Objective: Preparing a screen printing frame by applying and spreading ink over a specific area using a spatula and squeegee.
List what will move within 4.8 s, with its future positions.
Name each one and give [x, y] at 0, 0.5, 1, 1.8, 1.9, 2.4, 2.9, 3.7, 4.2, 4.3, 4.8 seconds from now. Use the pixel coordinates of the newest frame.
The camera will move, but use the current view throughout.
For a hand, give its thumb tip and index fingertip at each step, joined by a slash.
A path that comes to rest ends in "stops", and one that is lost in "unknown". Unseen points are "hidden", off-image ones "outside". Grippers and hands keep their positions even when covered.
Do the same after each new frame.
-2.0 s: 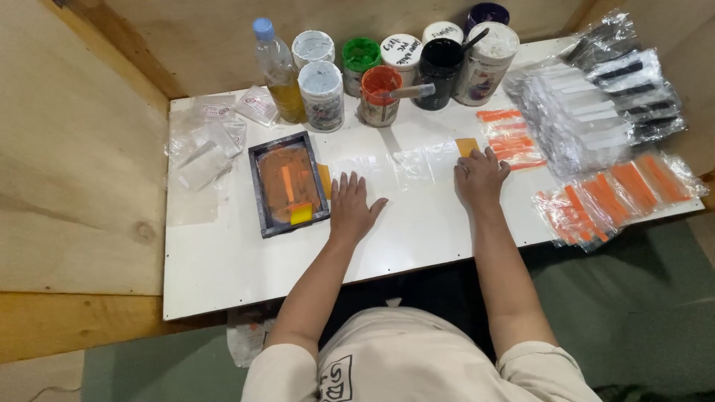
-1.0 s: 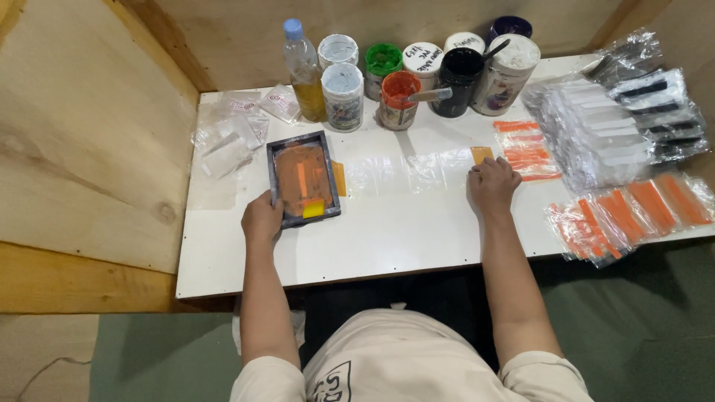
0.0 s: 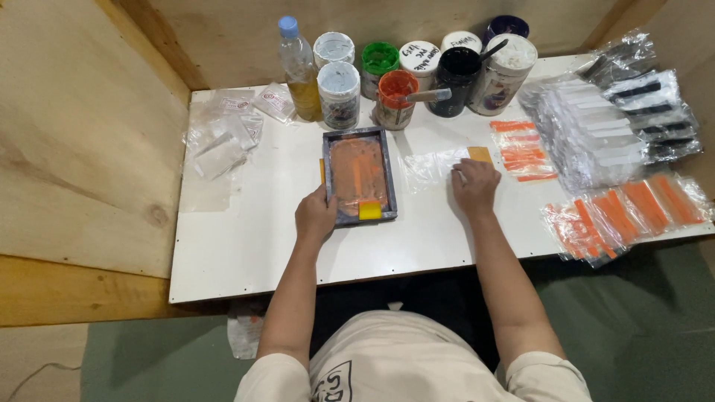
right hand: [455, 170]/[455, 170] [390, 193]/[394, 187] [392, 195]/[396, 191] [396, 190]/[392, 185] stops

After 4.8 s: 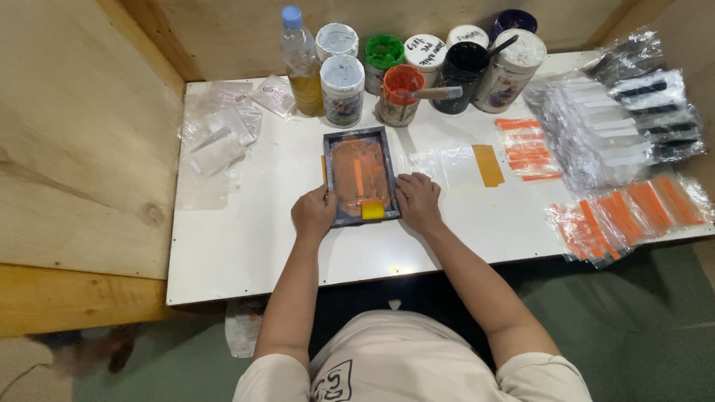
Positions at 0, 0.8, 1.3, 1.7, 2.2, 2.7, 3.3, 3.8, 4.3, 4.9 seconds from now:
left hand: [330, 194]/[327, 188] [332, 195]/[328, 190] [334, 196]/[328, 189] [336, 195]/[331, 181] [329, 193]/[331, 180] [340, 224]/[333, 181] [337, 229]/[330, 174] [338, 231]/[331, 169] [337, 228]/[332, 167] [342, 233]/[332, 177]

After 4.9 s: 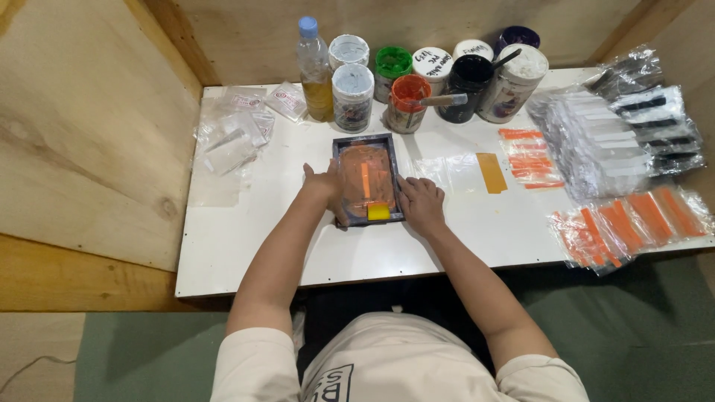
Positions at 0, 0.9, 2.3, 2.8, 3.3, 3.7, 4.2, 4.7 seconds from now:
small yellow squeegee: [379, 211] [379, 211] [379, 211] [379, 211] [379, 211] [375, 213] [375, 179] [364, 161]
right hand: [402, 192]/[398, 177] [402, 192]/[398, 178] [401, 194]/[398, 179] [400, 194]/[397, 180] [403, 187]/[402, 168] [379, 230]/[377, 213] [379, 180]/[380, 176] [369, 161]/[368, 154]

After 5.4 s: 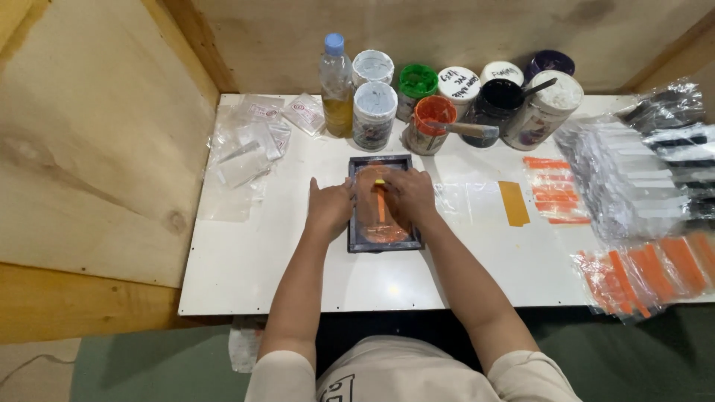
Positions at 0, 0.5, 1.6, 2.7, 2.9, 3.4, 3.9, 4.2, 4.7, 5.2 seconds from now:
small yellow squeegee: [380, 183] [390, 180] [380, 218] [394, 239] stops
metal spatula with wooden handle: [464, 128] [464, 128] [464, 128] [464, 128] [463, 129] [463, 118] [470, 121] [488, 124] [513, 138] [497, 148]
left hand: [352, 202]/[353, 195] [357, 203]/[358, 183] [355, 206]/[357, 185] [357, 205]/[354, 177] stops
right hand: [382, 182]/[381, 178] [395, 181]/[393, 175] [382, 218]/[380, 212] [466, 150]/[513, 131] [459, 129]/[472, 118] [466, 113]/[475, 106] [481, 118]/[490, 112] [521, 122]/[529, 123] [568, 150]/[563, 156] [543, 166]/[532, 173]

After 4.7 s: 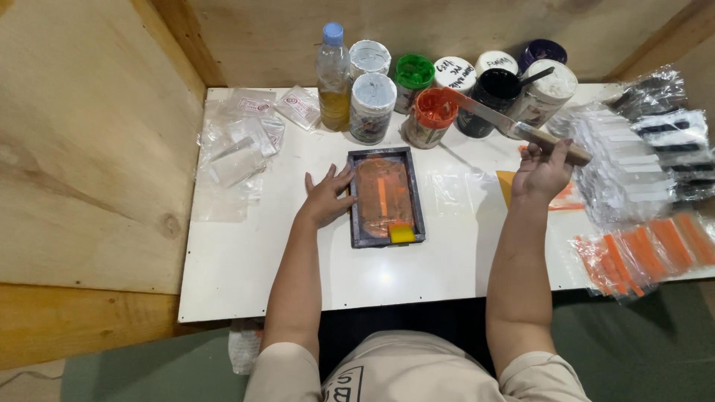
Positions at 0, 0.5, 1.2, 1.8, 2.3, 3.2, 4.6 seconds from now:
metal spatula with wooden handle: [514, 127] [496, 137] [496, 142] [492, 142] [494, 143] [489, 145] [486, 144]
right hand: [569, 139]/[562, 144] [542, 155]/[530, 162] [534, 158]/[522, 166] [533, 158]/[517, 167] [531, 160]/[520, 167] [520, 159]/[517, 165] [523, 162]/[519, 163]

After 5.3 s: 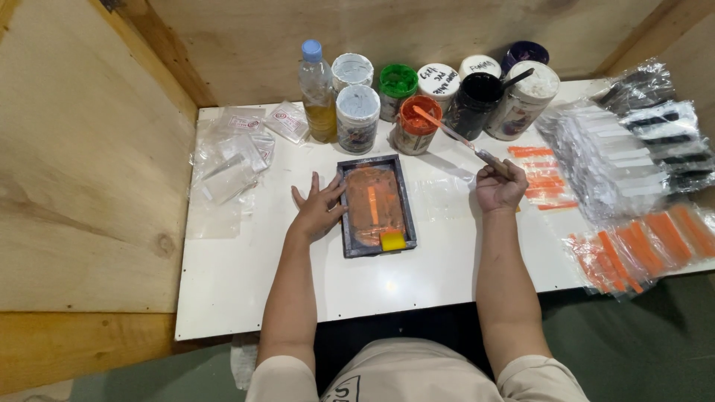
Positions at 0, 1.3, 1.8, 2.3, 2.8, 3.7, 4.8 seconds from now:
metal spatula with wooden handle: [469, 145] [446, 177] stops
right hand: [510, 163]/[505, 164] [485, 182]/[495, 166] [479, 185]/[491, 168] stops

